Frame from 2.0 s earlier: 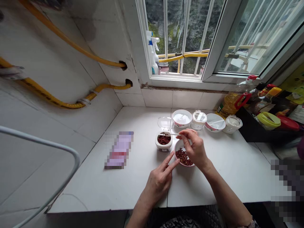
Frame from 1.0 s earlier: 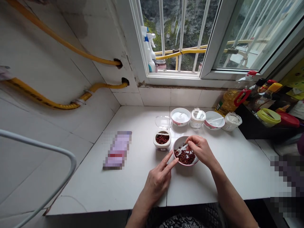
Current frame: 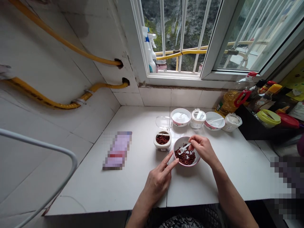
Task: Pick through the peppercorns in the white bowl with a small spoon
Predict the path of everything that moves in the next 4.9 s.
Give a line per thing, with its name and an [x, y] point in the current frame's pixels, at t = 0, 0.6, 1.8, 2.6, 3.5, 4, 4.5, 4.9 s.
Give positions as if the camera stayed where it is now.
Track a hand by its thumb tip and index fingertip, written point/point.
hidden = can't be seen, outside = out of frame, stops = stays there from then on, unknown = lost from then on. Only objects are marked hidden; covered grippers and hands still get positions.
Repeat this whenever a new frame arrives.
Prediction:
small white plastic spoon: [184, 148] [165, 136] [186, 149] [185, 149] [168, 137] [187, 145] [185, 147] [184, 147]
right hand: [191, 141]/[189, 144] [175, 139]/[169, 142] [191, 141]/[190, 146] [191, 141]/[191, 143] [180, 139]/[173, 141] [193, 141]/[189, 144] [192, 139]/[190, 143] [190, 139]/[189, 142]

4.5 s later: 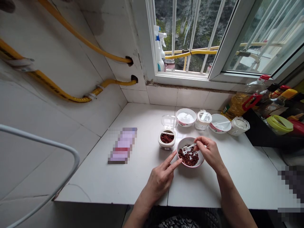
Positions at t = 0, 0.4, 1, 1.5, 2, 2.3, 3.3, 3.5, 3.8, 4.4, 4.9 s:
small white plastic spoon: [189, 148] [188, 147] [174, 137] [188, 147] [188, 148] [188, 147] [189, 148] [186, 152] [188, 149] stops
right hand: [197, 141]/[194, 144] [195, 140]/[194, 143] [186, 139]/[179, 142] [194, 143]/[190, 146] [195, 141]/[194, 143] [195, 140]/[194, 143] [195, 143]/[191, 147] [192, 145]/[189, 150] [195, 142]/[193, 144] stops

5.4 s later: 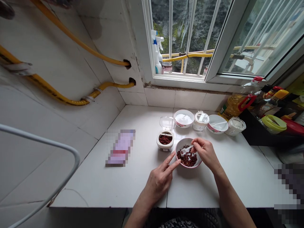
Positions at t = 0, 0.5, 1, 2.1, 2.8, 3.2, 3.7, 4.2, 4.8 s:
small white plastic spoon: [187, 149] [187, 149] [187, 149] [189, 147] [186, 148] [185, 142] [182, 136] [185, 151] [188, 148]
right hand: [194, 142]/[192, 146] [193, 143]/[191, 147] [193, 142]/[191, 145] [196, 142]/[191, 145] [192, 141]/[191, 144] [192, 137]/[191, 139] [193, 138]/[187, 138] [191, 145]/[187, 150] [194, 142]/[192, 146]

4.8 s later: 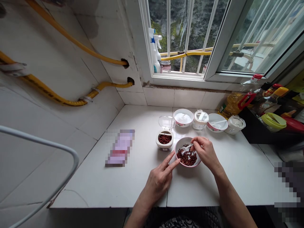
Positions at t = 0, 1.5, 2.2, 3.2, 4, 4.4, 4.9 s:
small white plastic spoon: [187, 148] [188, 148] [188, 147] [185, 153] [184, 139] [176, 135] [192, 147]
right hand: [194, 141]/[191, 145] [194, 141]/[192, 144] [195, 140]/[193, 143] [192, 145]/[189, 150] [193, 135]/[190, 137] [186, 138]/[181, 138] [197, 143]/[193, 148]

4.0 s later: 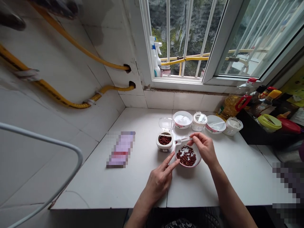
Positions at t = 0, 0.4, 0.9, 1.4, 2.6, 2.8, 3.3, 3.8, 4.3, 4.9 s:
small white plastic spoon: [183, 140] [176, 136] [192, 148] [191, 144] [189, 151] [190, 150] [185, 155] [188, 150] stops
right hand: [192, 136]/[189, 138] [185, 139]/[181, 139] [196, 144]/[192, 149] [195, 140]/[191, 143] [191, 145]/[189, 150] [192, 142]/[192, 149] [190, 145]/[189, 152] [192, 142]/[192, 148] [191, 143]/[189, 149] [191, 141]/[191, 146]

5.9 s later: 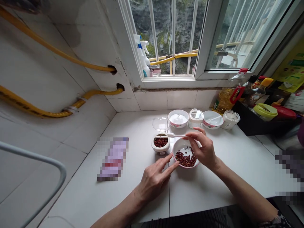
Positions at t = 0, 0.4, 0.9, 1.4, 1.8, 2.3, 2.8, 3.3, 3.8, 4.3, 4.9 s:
small white plastic spoon: [177, 136] [186, 155] [189, 148] [188, 146] [187, 146] [169, 138] [186, 146] [185, 148] [186, 149] [183, 142] [184, 137]
right hand: [189, 137]/[184, 138] [192, 145]/[189, 150] [194, 141]/[193, 143] [195, 139]/[193, 141] [195, 139]/[194, 141] [180, 140]/[175, 141] [193, 141]/[190, 144] [193, 141]/[191, 143] [193, 142]/[191, 143] [192, 134]/[191, 136] [192, 134]/[188, 136]

